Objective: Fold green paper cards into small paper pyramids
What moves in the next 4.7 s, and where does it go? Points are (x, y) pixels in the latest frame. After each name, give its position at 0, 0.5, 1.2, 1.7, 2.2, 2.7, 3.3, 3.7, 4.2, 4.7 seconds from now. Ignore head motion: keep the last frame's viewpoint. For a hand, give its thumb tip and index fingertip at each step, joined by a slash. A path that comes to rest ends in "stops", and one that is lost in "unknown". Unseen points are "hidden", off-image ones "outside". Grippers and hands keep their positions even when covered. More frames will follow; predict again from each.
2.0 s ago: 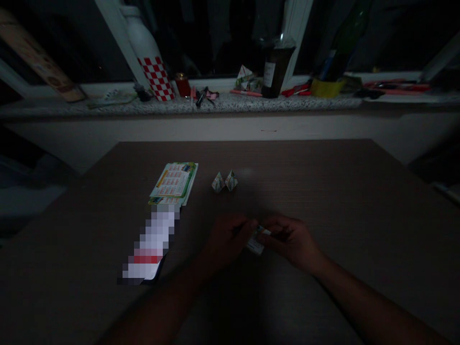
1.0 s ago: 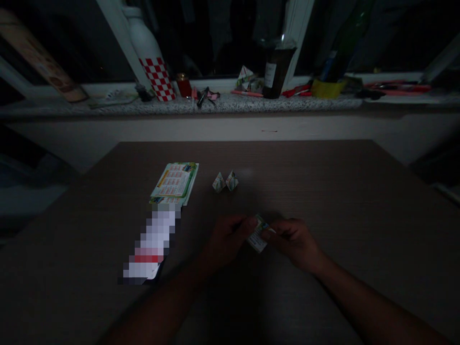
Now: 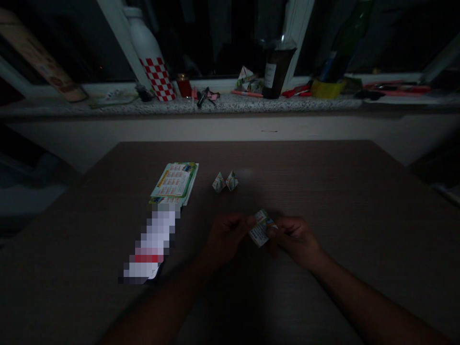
folded green printed paper card: (262, 228) (261, 221) (259, 234) (256, 238) (255, 245) (259, 258) (255, 251) (252, 245) (255, 244) (261, 230)
left hand: (256, 217)/(248, 237) (265, 232)/(259, 242) (260, 229)/(259, 232) (260, 228)/(255, 237) (259, 225)/(253, 237) (264, 232)/(251, 247) (261, 222)/(252, 239) (257, 217)/(250, 234) (260, 217)/(254, 234) (256, 220)/(253, 233)
right hand: (265, 231)/(271, 246) (270, 224)/(269, 239) (262, 241)/(265, 250) (261, 243)/(265, 251) (258, 246)/(265, 253) (260, 246)/(272, 259) (258, 242)/(271, 256) (258, 240)/(267, 256) (260, 241)/(262, 248) (269, 226)/(269, 235)

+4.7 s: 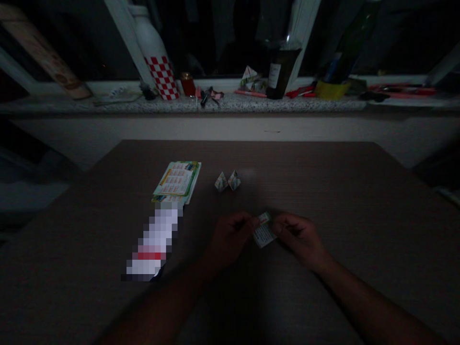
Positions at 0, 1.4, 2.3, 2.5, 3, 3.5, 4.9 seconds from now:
folded green printed paper card: (264, 230) (259, 219) (258, 226) stops
left hand: (259, 220)/(255, 233) (253, 228)/(253, 213) (253, 236)/(254, 230) (253, 234)/(253, 231) (252, 228)/(248, 226) (250, 222)/(247, 222) (251, 219)/(250, 214)
right hand: (272, 226)/(272, 235) (274, 225)/(268, 220) (269, 235)/(262, 227) (268, 233)/(261, 225) (268, 228)/(265, 226) (265, 221)/(266, 224) (262, 218)/(254, 211)

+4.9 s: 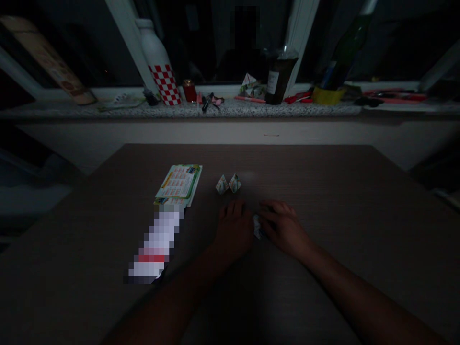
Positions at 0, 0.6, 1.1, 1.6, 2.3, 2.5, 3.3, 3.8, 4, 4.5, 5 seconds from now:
folded green printed paper card: (257, 226) (264, 224) (265, 227) (266, 232) (265, 234) (265, 231) (267, 230) (264, 228) (261, 226) (258, 224) (267, 227)
left hand: (252, 221)/(251, 216) (259, 221)/(256, 217) (260, 221)/(260, 225) (260, 228)/(256, 242) (259, 227)/(254, 242) (259, 226)/(256, 241) (260, 226)/(256, 241) (257, 223)/(253, 239) (255, 221)/(253, 236) (250, 216)/(248, 230) (262, 230)/(262, 242)
right hand: (263, 220)/(255, 213) (267, 218)/(270, 216) (269, 221)/(271, 216) (268, 225)/(268, 218) (268, 226)/(266, 216) (263, 235)/(260, 230) (264, 234)/(261, 234) (268, 230)/(269, 237) (270, 227)/(269, 237) (276, 222)/(269, 215) (271, 230)/(267, 226)

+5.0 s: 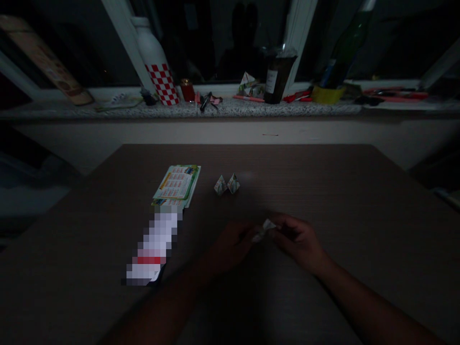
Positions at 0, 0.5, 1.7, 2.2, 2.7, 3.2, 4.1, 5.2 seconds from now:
folded green printed paper card: (265, 229) (268, 232) (262, 223) (262, 226) (260, 234) (265, 236) (267, 241) (266, 234)
left hand: (260, 232)/(261, 244) (255, 236)/(258, 233) (256, 226)/(251, 232) (258, 230)/(252, 222) (257, 226)/(258, 232) (261, 228)/(260, 233) (261, 231)/(260, 237) (257, 226)/(257, 233)
right hand: (269, 232)/(265, 228) (276, 224)/(270, 215) (271, 225)/(276, 232) (270, 226)/(276, 231) (269, 233)/(273, 229) (263, 240)/(273, 259) (276, 229)/(285, 254) (263, 244)/(281, 261)

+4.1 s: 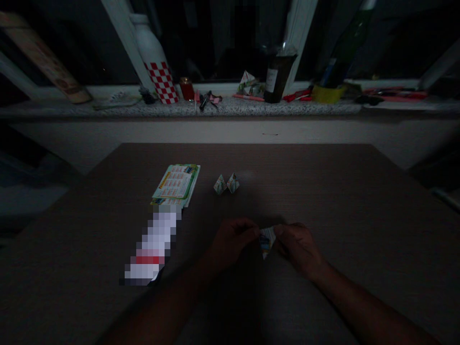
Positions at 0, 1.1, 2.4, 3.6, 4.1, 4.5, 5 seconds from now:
left hand: (260, 231)/(259, 237) (257, 226)/(257, 232) (257, 226)/(255, 230) (260, 231)/(259, 239) (267, 239)/(269, 230) (267, 238)/(267, 239) (267, 235)/(267, 236)
right hand: (276, 228)/(284, 253) (263, 244)/(281, 261) (267, 242)/(258, 244) (263, 239)/(262, 235) (266, 240)/(263, 244) (267, 240)/(263, 238) (262, 237)/(268, 247)

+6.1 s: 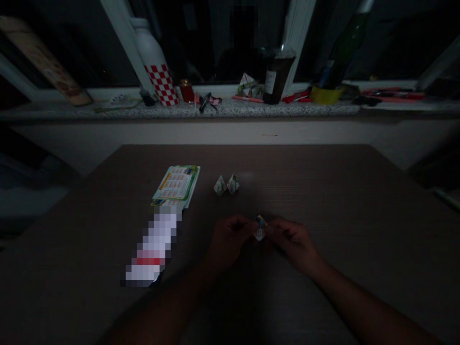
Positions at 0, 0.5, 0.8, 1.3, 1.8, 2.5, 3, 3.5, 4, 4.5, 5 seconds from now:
folded green printed paper card: (260, 228) (262, 233) (264, 235) (264, 243) (262, 251) (264, 239) (260, 237) (262, 233) (263, 231) (261, 229) (264, 239)
left hand: (259, 222)/(256, 232) (256, 225)/(259, 249) (260, 228)/(264, 248) (259, 230)/(262, 248) (263, 232)/(260, 252) (272, 247)/(264, 263) (272, 248)/(268, 266) (261, 227)/(262, 242) (259, 226)/(260, 243) (255, 222)/(255, 238) (261, 233)/(259, 241)
right hand: (266, 228)/(261, 238) (269, 229)/(266, 242) (270, 228)/(269, 244) (269, 230)/(271, 249) (267, 238)/(271, 254) (270, 230)/(273, 246) (268, 230)/(271, 247) (270, 228)/(269, 245) (266, 229)/(268, 244) (268, 226)/(268, 244) (263, 248)/(271, 262)

